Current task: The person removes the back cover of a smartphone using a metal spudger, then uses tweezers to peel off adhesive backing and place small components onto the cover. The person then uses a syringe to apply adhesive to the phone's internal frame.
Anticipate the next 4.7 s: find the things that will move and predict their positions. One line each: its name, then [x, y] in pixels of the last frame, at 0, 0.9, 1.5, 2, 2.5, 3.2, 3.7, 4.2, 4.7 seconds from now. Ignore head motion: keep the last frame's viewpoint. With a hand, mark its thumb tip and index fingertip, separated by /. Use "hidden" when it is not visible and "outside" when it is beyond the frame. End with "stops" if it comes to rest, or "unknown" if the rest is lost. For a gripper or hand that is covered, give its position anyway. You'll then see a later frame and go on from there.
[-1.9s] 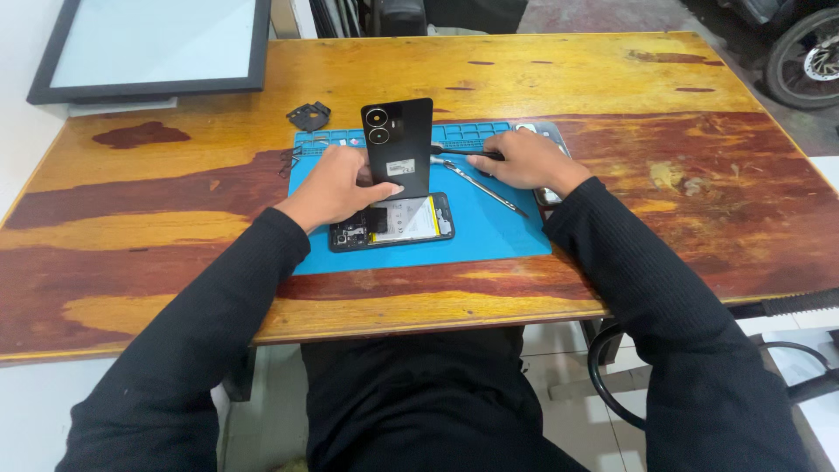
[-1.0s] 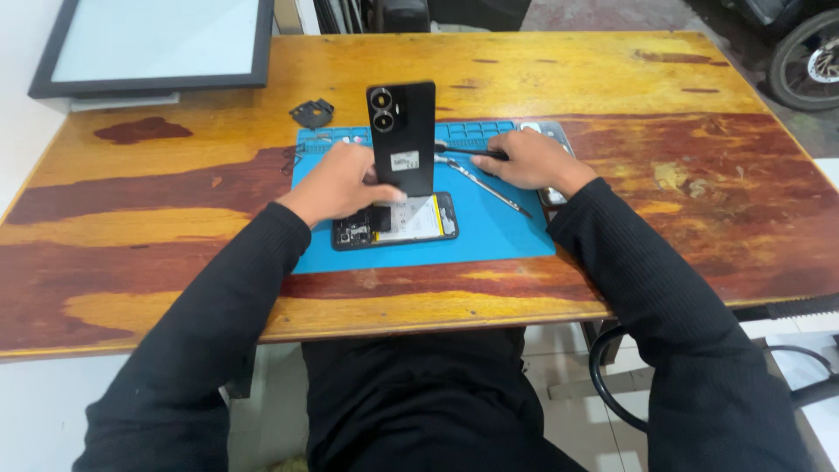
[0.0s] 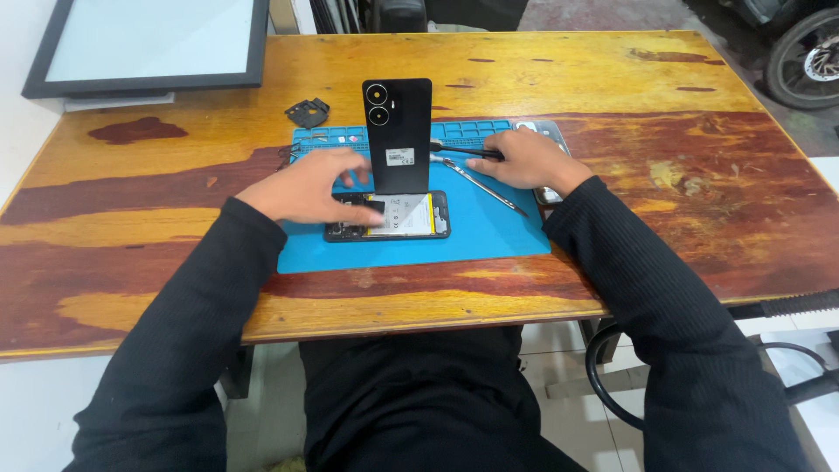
black phone back cover: [399, 136] [400, 131] [399, 132] [401, 138] [401, 133] [388, 132] [376, 137] [357, 135] [349, 140]
small black brush: [468, 151] [482, 89] [455, 136] [449, 161] [458, 144] [454, 143] [448, 150] [440, 165] [433, 174]
left hand: [376, 227]/[367, 180] [388, 158]/[387, 155] [382, 137]/[402, 127] [372, 133]/[401, 134] [369, 139]/[399, 142] [362, 133]/[386, 144] [363, 131]/[384, 132] [349, 120]/[376, 124] [365, 141]/[351, 114]
right hand: [468, 166]/[492, 167] [497, 97]/[506, 109] [468, 143]/[486, 148] [464, 163]/[488, 169] [471, 155]/[495, 156] [467, 145]/[482, 147] [461, 155]/[476, 162] [452, 170]/[472, 176] [449, 180]/[439, 145]

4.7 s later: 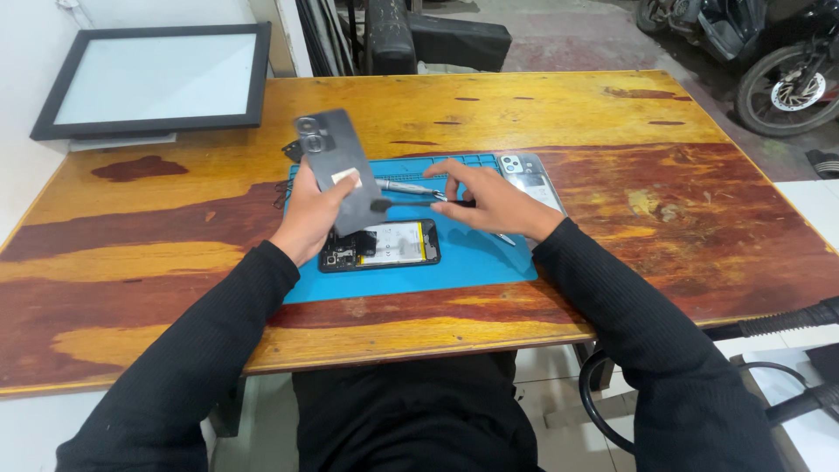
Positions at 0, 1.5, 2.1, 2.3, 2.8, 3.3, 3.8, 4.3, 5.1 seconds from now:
black phone back cover: [341, 172] [338, 186] [339, 187] [343, 187] [364, 202] [365, 207] [381, 247] stops
small black brush: [421, 203] [414, 211] [400, 206] [395, 196] [444, 172] [440, 167] [435, 244] [423, 250] [430, 208]
left hand: [356, 173]/[343, 148] [339, 181]/[336, 171] [340, 183]/[340, 175] [343, 182]/[344, 175] [369, 196]/[347, 152] [367, 202]/[345, 156] [380, 247]/[366, 199] [391, 267]/[393, 206] [399, 274]/[380, 188]
right hand: [436, 209]/[426, 176] [439, 223]/[418, 209] [418, 218]/[402, 204] [409, 208]/[392, 195] [454, 175]/[462, 180] [453, 175]/[461, 171] [437, 207]/[472, 220] [430, 217]/[455, 226] [446, 181]/[465, 194]

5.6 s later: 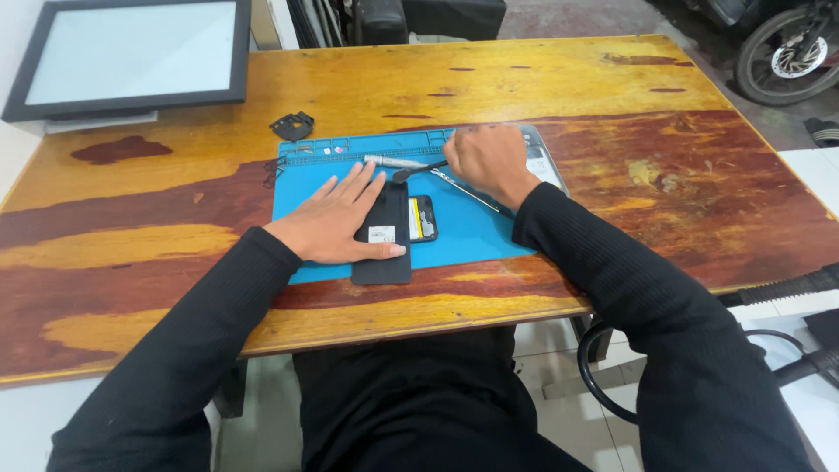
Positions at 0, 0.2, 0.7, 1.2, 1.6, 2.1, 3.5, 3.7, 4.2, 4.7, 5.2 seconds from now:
black phone back cover: [381, 232] [375, 228] [366, 215] [366, 216] [364, 228] [362, 228] [383, 246] [381, 246] [378, 245] [377, 246] [382, 203]
small black brush: [431, 167] [424, 177] [425, 165] [426, 169] [403, 197] [410, 206] [416, 169] [416, 179] [416, 208] [423, 244] [432, 187]
left hand: [396, 253]/[377, 175] [384, 227]/[364, 173] [371, 178]/[356, 154] [341, 173]/[324, 174] [357, 180]/[326, 176] [359, 183]/[328, 179] [369, 183]/[377, 180] [367, 182]/[374, 159] [366, 186]/[356, 145] [369, 186]/[366, 157] [334, 149]/[343, 138]
right hand: [450, 135]/[471, 156] [449, 140]/[464, 160] [446, 133]/[462, 160] [437, 139]/[468, 169] [407, 185]/[440, 198] [427, 183]/[454, 187] [434, 146]/[456, 168] [435, 153]/[452, 171] [427, 188]/[434, 193] [434, 221]/[453, 224] [440, 164]/[474, 178]

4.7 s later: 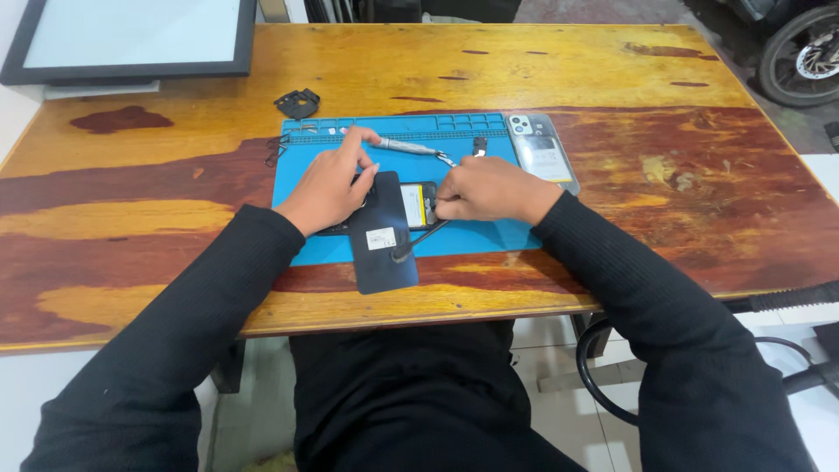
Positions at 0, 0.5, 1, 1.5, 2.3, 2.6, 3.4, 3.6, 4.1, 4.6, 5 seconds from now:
black phone back cover: [381, 232] [389, 188] [391, 207] [390, 212] [379, 208] stops
small black brush: [429, 232] [441, 175] [435, 181] [402, 193] [367, 195] [361, 197] [458, 185] [469, 183] [388, 182] [373, 193] [374, 195]
left hand: [376, 170]/[375, 140] [342, 131]/[352, 120] [354, 226]/[350, 180] [363, 247]/[369, 184] [352, 246]/[354, 185] [350, 248]/[353, 187] [351, 248]/[355, 185] [350, 248]/[354, 185] [339, 245]/[352, 184] stops
right hand: [441, 210]/[460, 214] [450, 150]/[484, 167] [444, 177]/[474, 186] [425, 192]/[403, 187] [409, 199]/[374, 190] [407, 201]/[366, 193] [484, 191]/[463, 184] [499, 184]/[482, 179] [428, 195]/[397, 176] [383, 182]/[412, 200] [398, 173]/[423, 191]

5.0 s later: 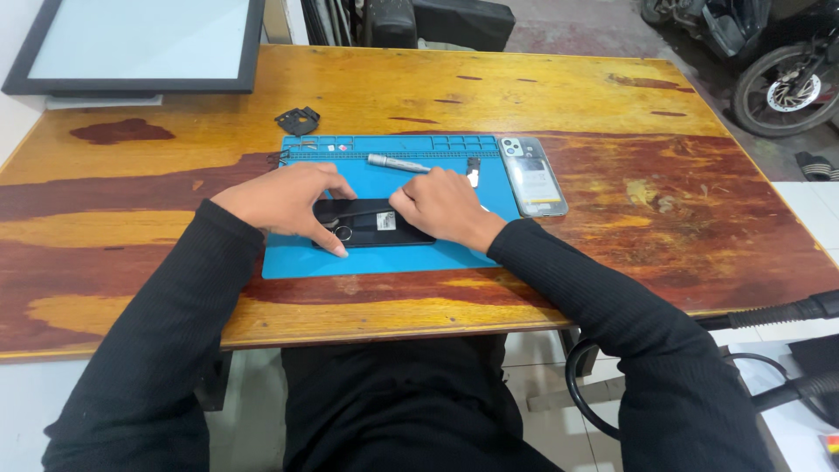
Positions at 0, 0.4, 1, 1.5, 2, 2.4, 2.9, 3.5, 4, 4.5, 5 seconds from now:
small black brush: [372, 212] [379, 213] [431, 202] [457, 204] [449, 185] [448, 176] [376, 204] [360, 226] [414, 224] [385, 231] [394, 220]
left hand: [339, 258]/[346, 197] [338, 257]/[346, 203] [325, 260]/[330, 204] [322, 254]/[319, 199] [312, 243]/[291, 177] [329, 234]/[303, 178] [340, 255]/[349, 199] [328, 259]/[340, 197] [333, 256]/[342, 197] [332, 258]/[353, 181] [354, 241]/[359, 222]
right hand: [396, 192]/[420, 210] [407, 190]/[426, 200] [452, 179]/[472, 184] [483, 167]/[505, 170] [483, 156]/[508, 164] [483, 147]/[505, 160] [403, 206]/[420, 207] [390, 234]/[363, 220] [446, 227]/[422, 214] [403, 222]/[416, 228] [411, 212]/[422, 212]

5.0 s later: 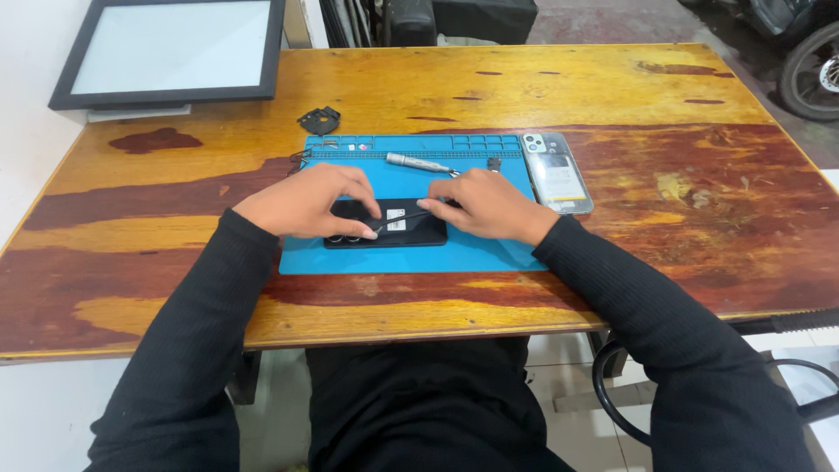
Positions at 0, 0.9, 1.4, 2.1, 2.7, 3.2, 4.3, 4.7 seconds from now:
small black brush: [409, 216] [369, 237] [394, 234] [486, 213] [388, 242] [407, 224] [423, 232] [412, 231]
left hand: [369, 239]/[374, 219] [355, 253]/[373, 199] [356, 249]/[373, 195] [354, 253]/[373, 200] [352, 254]/[371, 203] [353, 253]/[368, 196] [373, 255]/[381, 198] [373, 255]/[380, 198]
right hand: [426, 208]/[437, 208] [416, 235]/[367, 225] [435, 237]/[386, 227] [488, 229]/[459, 218] [426, 236]/[379, 235] [428, 217]/[388, 212] [435, 240]/[400, 232] [437, 237]/[400, 231]

